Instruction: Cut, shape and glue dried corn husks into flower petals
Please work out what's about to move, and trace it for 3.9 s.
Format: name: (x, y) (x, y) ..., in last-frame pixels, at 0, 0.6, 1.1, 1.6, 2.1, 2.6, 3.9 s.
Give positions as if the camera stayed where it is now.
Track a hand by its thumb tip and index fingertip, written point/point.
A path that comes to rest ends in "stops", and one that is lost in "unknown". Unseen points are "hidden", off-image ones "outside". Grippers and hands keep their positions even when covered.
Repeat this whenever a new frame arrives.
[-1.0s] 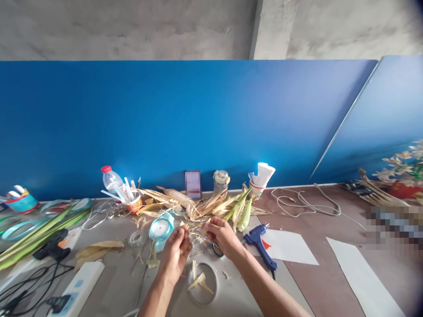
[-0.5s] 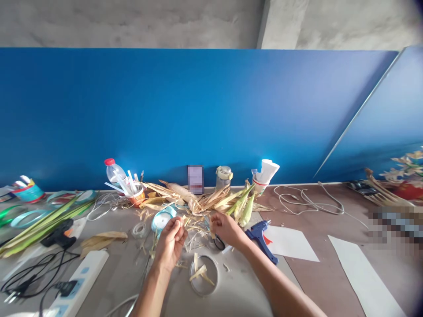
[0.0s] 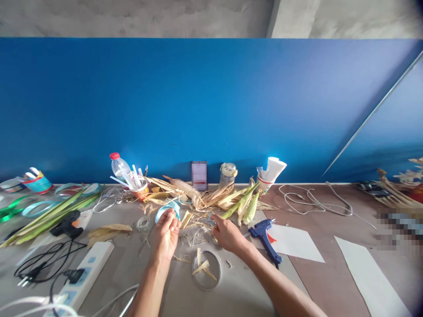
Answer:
small folded dried corn husk piece: (175, 217) (172, 216) (175, 217) (182, 218) (183, 218) (183, 218) (188, 217)
left hand: (174, 213)/(174, 211) (171, 212)/(169, 210) (175, 213)/(174, 211) (181, 215)/(179, 212) (181, 215)/(181, 212) (182, 216)/(182, 213) (190, 218)/(189, 216)
right hand: (218, 230)/(210, 220) (216, 230)/(210, 223) (212, 228)/(205, 229) (211, 263)/(196, 262) (231, 242)/(229, 249) (231, 260)/(228, 261) (223, 235)/(221, 237)

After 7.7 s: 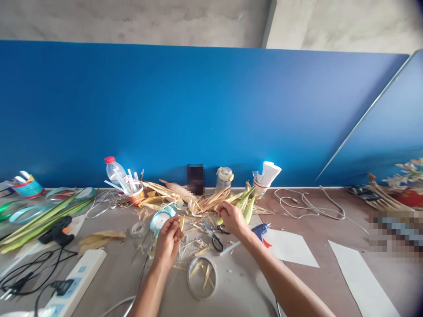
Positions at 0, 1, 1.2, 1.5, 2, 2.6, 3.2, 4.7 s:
small folded dried corn husk piece: (181, 222) (182, 221) (184, 222) (185, 224) (188, 225) (192, 228) (191, 230) (196, 231)
long pale green corn husk: (238, 203) (238, 203) (238, 203) (228, 217) (224, 206) (185, 207) (198, 210) (205, 205)
left hand: (179, 221)/(179, 219) (182, 222)/(183, 221) (185, 224)/(185, 222) (187, 224)/(188, 224) (187, 225)/(189, 224) (199, 230)/(197, 230) (197, 230)/(197, 235) (198, 231)/(200, 237)
right hand: (222, 210)/(216, 211) (224, 194)/(218, 192) (230, 203)/(224, 201) (229, 213)/(224, 213) (217, 216)/(212, 217) (197, 229)/(192, 229) (196, 221)/(201, 231) (201, 231)/(200, 221)

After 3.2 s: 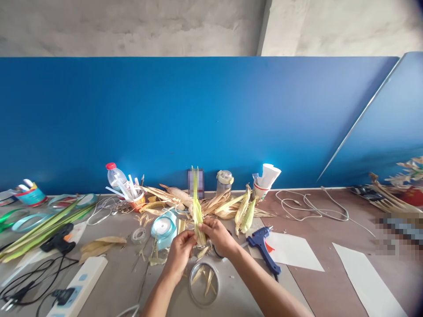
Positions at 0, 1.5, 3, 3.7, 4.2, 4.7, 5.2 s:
small folded dried corn husk piece: (193, 235) (198, 236) (195, 237) (198, 238) (181, 237) (190, 240) (198, 247)
long pale green corn husk: (198, 214) (202, 209) (205, 215) (202, 219) (221, 201) (221, 201) (219, 222)
thin corn husk strip: hidden hidden hidden hidden (186, 225) (187, 223) (199, 224)
left hand: (198, 234)/(199, 240) (200, 235)/(202, 242) (202, 237)/(199, 242) (204, 239)/(198, 245) (177, 228)/(174, 235) (193, 231)/(191, 235) (204, 240)/(202, 244)
right hand: (198, 225)/(202, 235) (203, 235)/(201, 225) (202, 233)/(204, 237) (202, 230)/(208, 238) (236, 205)/(233, 210) (236, 202)/(240, 192) (202, 234)/(202, 239)

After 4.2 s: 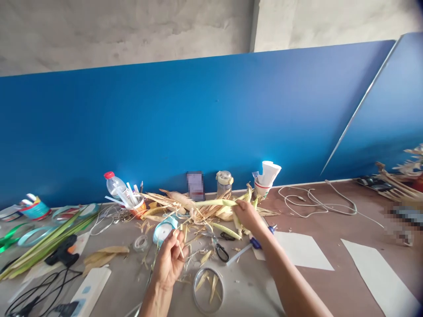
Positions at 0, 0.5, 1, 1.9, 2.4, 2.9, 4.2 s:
small folded dried corn husk piece: (180, 244) (190, 247) (198, 254) (201, 246) (199, 260) (187, 241) (192, 236)
long pale green corn husk: (219, 203) (219, 204) (218, 227) stops
thin corn husk strip: (185, 232) (186, 229) (198, 230) (203, 238) (200, 255) (191, 236) (194, 234)
left hand: (176, 235)/(173, 243) (193, 237)/(191, 241) (204, 246)/(203, 250) (202, 244)/(200, 250) (201, 252)/(202, 258) (187, 234)/(186, 237) (191, 236)/(189, 239)
right hand: (236, 206)/(233, 211) (235, 203)/(239, 192) (201, 240)/(201, 245) (211, 233)/(203, 238) unknown

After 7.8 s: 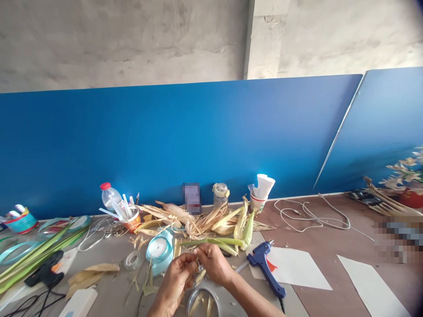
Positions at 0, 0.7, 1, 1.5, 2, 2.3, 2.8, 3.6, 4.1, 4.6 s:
right hand: (196, 250)/(202, 264) (196, 252)/(200, 265) (196, 257)/(201, 267) (204, 246)/(209, 256) (200, 250)/(203, 260) (200, 247)/(205, 258) (196, 252)/(195, 257) (200, 243)/(200, 250) (196, 255)/(201, 258) (199, 260)/(192, 250)

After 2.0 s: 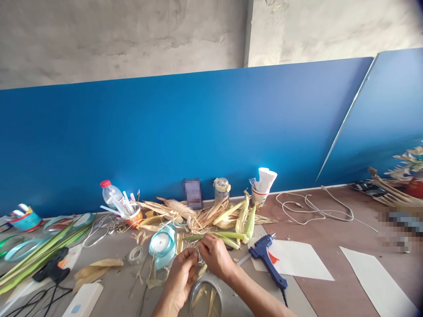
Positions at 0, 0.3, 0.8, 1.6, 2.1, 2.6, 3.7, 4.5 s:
left hand: (200, 250)/(195, 258) (199, 250)/(197, 257) (199, 250)/(196, 259) (201, 252)/(199, 261) (202, 256)/(198, 263) (200, 259)/(200, 263) (200, 254)/(202, 260) (197, 249)/(198, 258)
right hand: (202, 244)/(204, 254) (202, 241)/(207, 252) (198, 246)/(197, 251) (201, 238)/(202, 244) (197, 249)/(202, 252) (200, 255)/(193, 245) (197, 241)/(209, 251) (196, 241)/(201, 249)

